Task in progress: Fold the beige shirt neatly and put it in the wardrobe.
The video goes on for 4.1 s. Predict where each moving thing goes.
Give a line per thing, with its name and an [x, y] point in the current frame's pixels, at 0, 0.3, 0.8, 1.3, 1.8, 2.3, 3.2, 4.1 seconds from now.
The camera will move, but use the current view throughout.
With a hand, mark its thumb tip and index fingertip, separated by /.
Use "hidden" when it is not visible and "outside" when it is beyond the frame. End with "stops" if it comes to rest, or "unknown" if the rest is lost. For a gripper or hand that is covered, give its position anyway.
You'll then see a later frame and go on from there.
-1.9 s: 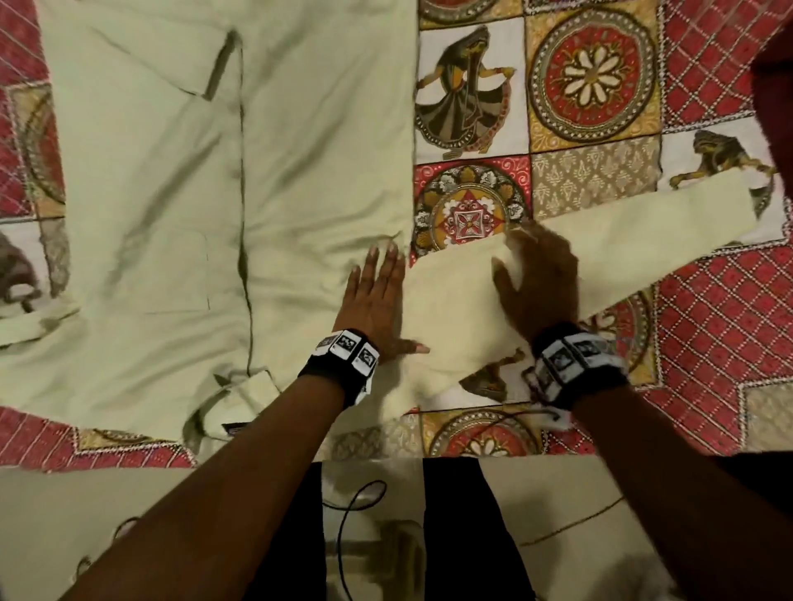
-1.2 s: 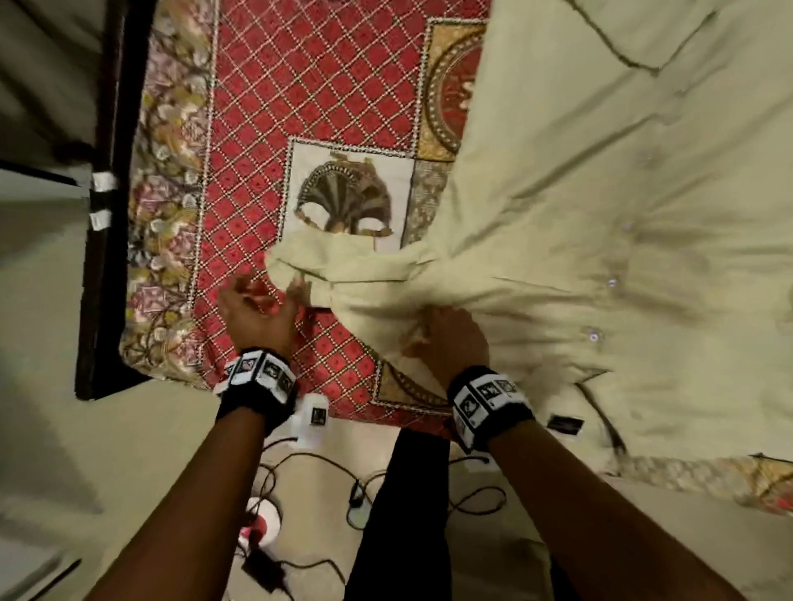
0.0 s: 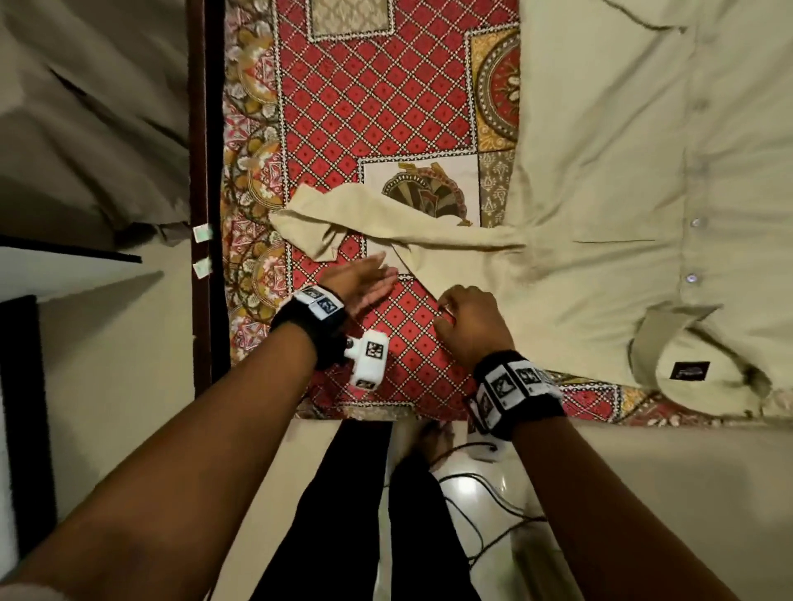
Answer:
beige long-sleeved shirt: [644, 204] [637, 211] [617, 199] [612, 205] [603, 224] [608, 233] [646, 226] [648, 199]
left hand: [386, 261]/[389, 266] [286, 187]/[325, 209] [262, 129]/[280, 176] [345, 123]/[348, 141] [206, 109]/[204, 87] [299, 208]/[295, 134] [279, 194]/[263, 120] [547, 333]/[538, 246]
right hand: [438, 324]/[443, 312] [425, 320]/[445, 316] [428, 297]/[443, 307] [410, 291]/[424, 277] [406, 269]/[422, 275] [368, 248]/[411, 206] [416, 267]/[498, 226] [586, 333]/[623, 249]

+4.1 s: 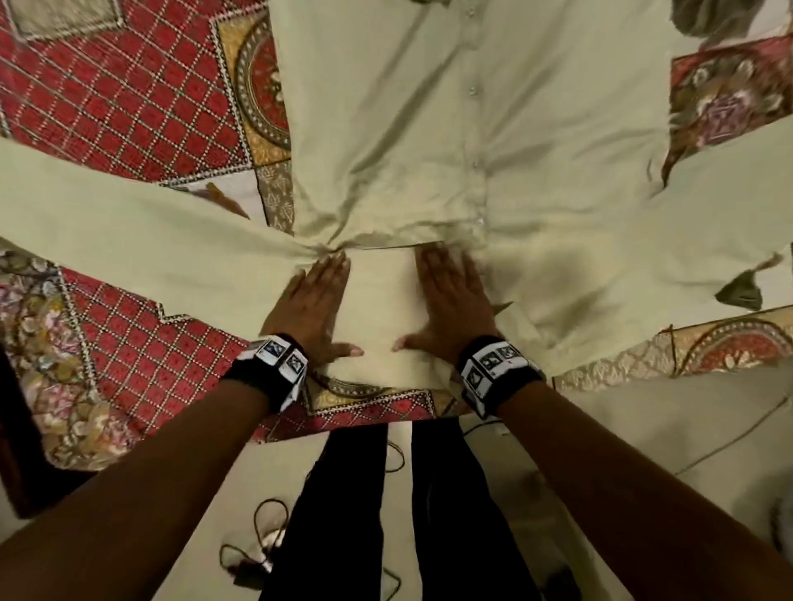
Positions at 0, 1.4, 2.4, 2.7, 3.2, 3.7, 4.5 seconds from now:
beige long-sleeved shirt: [465, 186] [479, 170] [484, 135] [487, 127] [481, 123] [491, 113] [495, 106]
left hand: [362, 349]/[341, 262] [568, 332]/[542, 241] [525, 223]/[531, 168] [535, 225]/[511, 120] [509, 112]/[516, 81] [527, 119]/[496, 12] [535, 25]/outside
right hand: [394, 347]/[425, 253] [588, 324]/[599, 231] [579, 262]/[576, 201] [597, 226]/[603, 126] [574, 141]/[565, 88] [611, 96]/[629, 0] [611, 32]/outside

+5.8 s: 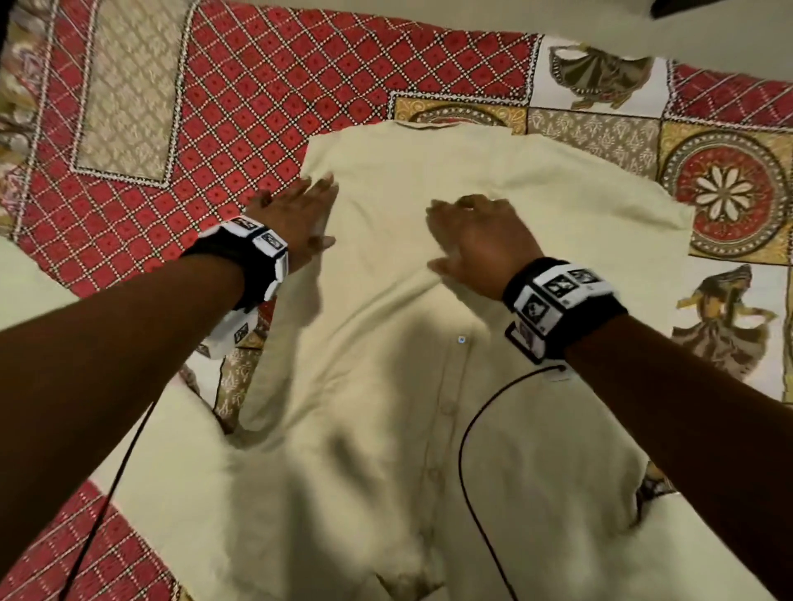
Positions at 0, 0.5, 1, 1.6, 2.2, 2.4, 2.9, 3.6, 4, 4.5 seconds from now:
beige long-sleeved shirt: [446, 366] [455, 363] [449, 359] [461, 356] [457, 363] [454, 365] [449, 395] [444, 405] [444, 405] [484, 435]
left hand: [326, 238]/[330, 182] [327, 215]/[353, 167] [316, 248]/[329, 180] [306, 363]/[289, 256] [297, 490]/[277, 376] [294, 499]/[249, 389] [272, 599]/[208, 505] outside/[228, 594] outside outside
right hand: [431, 262]/[434, 205] [409, 262]/[433, 168] [390, 267]/[428, 167] [375, 364]/[422, 252] [338, 494]/[393, 366] [338, 506]/[392, 381] outside/[360, 482] outside [766, 597]/outside outside

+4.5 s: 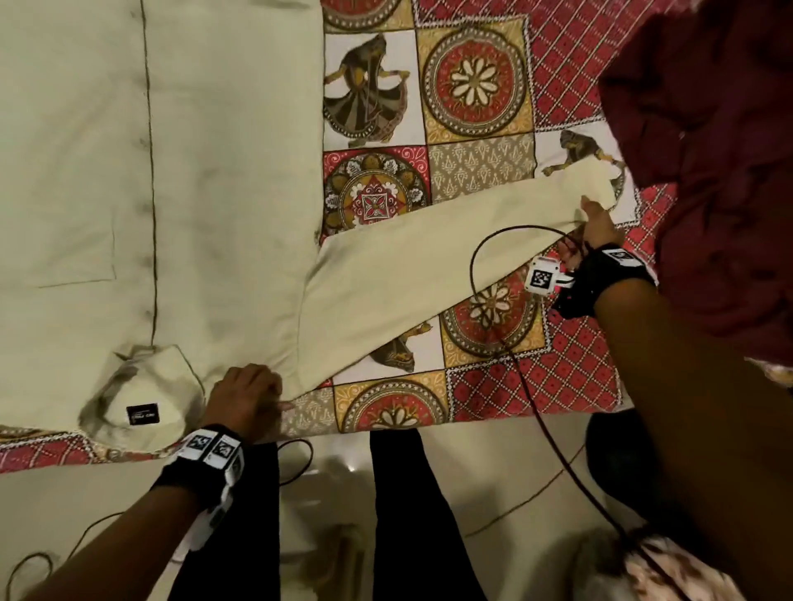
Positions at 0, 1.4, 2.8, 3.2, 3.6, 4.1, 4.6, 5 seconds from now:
beige long-sleeved shirt: [174, 217] [196, 208] [158, 226] [190, 217] [103, 217] [110, 229] [105, 223] [114, 220]
left hand: [284, 413]/[272, 403] outside unknown
right hand: [589, 197]/[578, 215] [335, 133]/[343, 150] outside outside outside outside outside outside

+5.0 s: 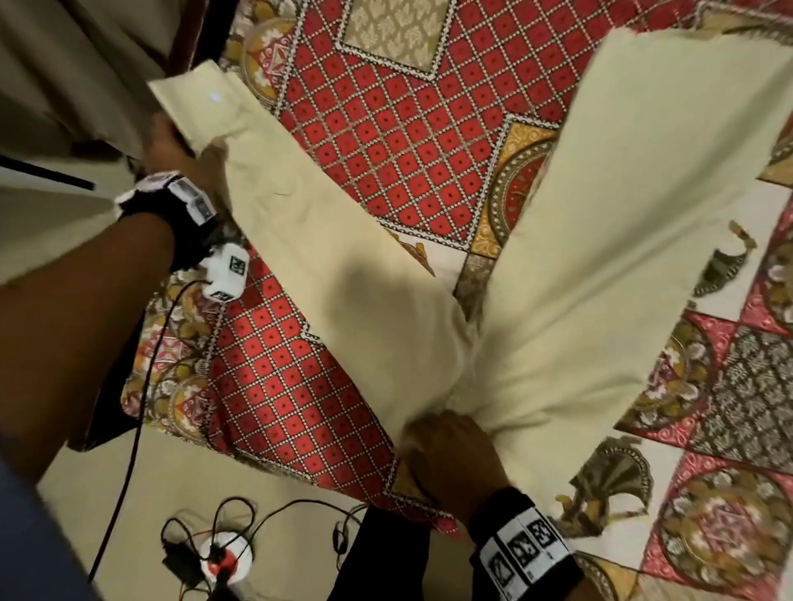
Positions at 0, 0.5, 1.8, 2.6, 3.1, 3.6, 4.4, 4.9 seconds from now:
beige long-sleeved shirt: [545, 297] [550, 289] [523, 350] [540, 334] [559, 296] [566, 287] [573, 290] [580, 278]
left hand: [219, 134]/[187, 120] [446, 450]/[456, 416] [430, 462]/[417, 414] [454, 420]/[441, 359] [499, 370]/[502, 321] [520, 323]/[534, 272] [520, 167]/[501, 149] [615, 55]/[605, 60]
right hand: [402, 453]/[412, 452] [518, 548]/[545, 505] [551, 592]/[564, 565] [520, 485]/[571, 426] [546, 380]/[550, 343] [599, 366]/[622, 320] [717, 255]/[756, 233] [785, 81]/[789, 101]

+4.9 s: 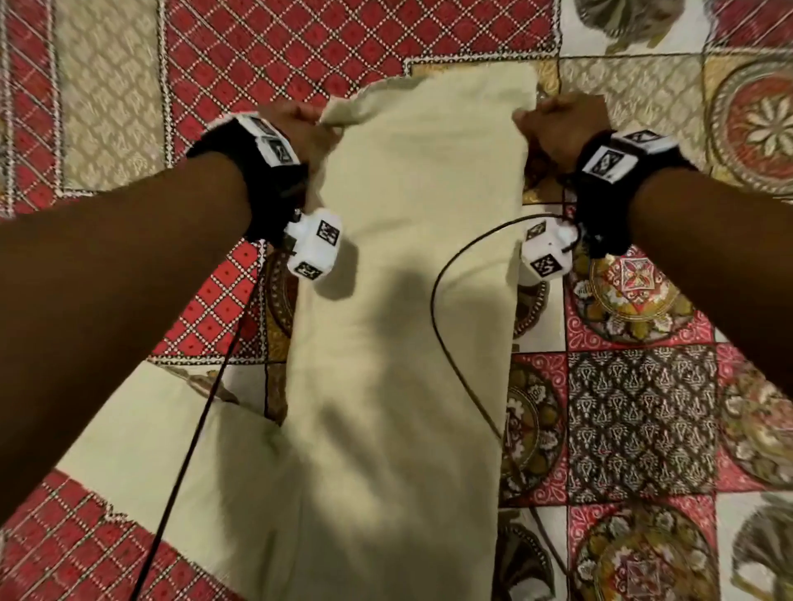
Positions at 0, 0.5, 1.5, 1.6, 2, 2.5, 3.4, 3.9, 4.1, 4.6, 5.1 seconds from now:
beige long-sleeved shirt: [403, 347] [403, 334] [399, 330] [402, 331] [404, 318] [402, 332] [389, 442] [373, 472] [373, 472] [352, 440] [320, 466]
left hand: [338, 130]/[330, 137] [325, 174]/[325, 145] [360, 212]/[349, 117] [361, 212]/[345, 101] [378, 303]/[401, 241] [382, 357]/[349, 289] [385, 566]/[354, 474] outside/[268, 569] [155, 576]/[116, 544] outside outside
right hand: [506, 111]/[522, 126] [508, 161]/[517, 148] [445, 196]/[492, 103] [443, 202]/[504, 93] [416, 298]/[434, 240] [414, 376]/[457, 306] [398, 585]/[437, 484] outside/[444, 554] outside/[275, 566] [210, 521]/[305, 456] [213, 515]/[302, 455]

